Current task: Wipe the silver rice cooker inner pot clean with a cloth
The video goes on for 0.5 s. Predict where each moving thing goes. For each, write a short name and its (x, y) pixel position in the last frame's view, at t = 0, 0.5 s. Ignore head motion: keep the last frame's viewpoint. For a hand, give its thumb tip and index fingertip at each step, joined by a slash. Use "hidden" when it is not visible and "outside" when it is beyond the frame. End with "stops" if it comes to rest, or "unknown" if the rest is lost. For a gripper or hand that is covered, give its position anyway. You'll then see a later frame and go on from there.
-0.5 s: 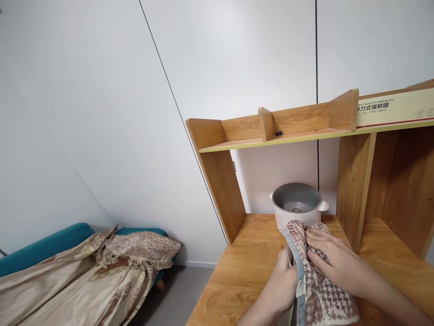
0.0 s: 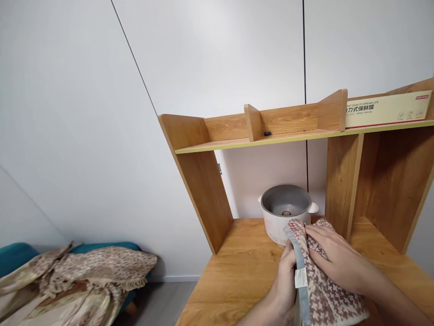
brown houndstooth cloth with blue trim: (323, 277) (313, 290)
left hand: (306, 249)/(312, 237) (296, 233)/(303, 234)
right hand: (308, 246)/(297, 229) (302, 249)/(294, 240)

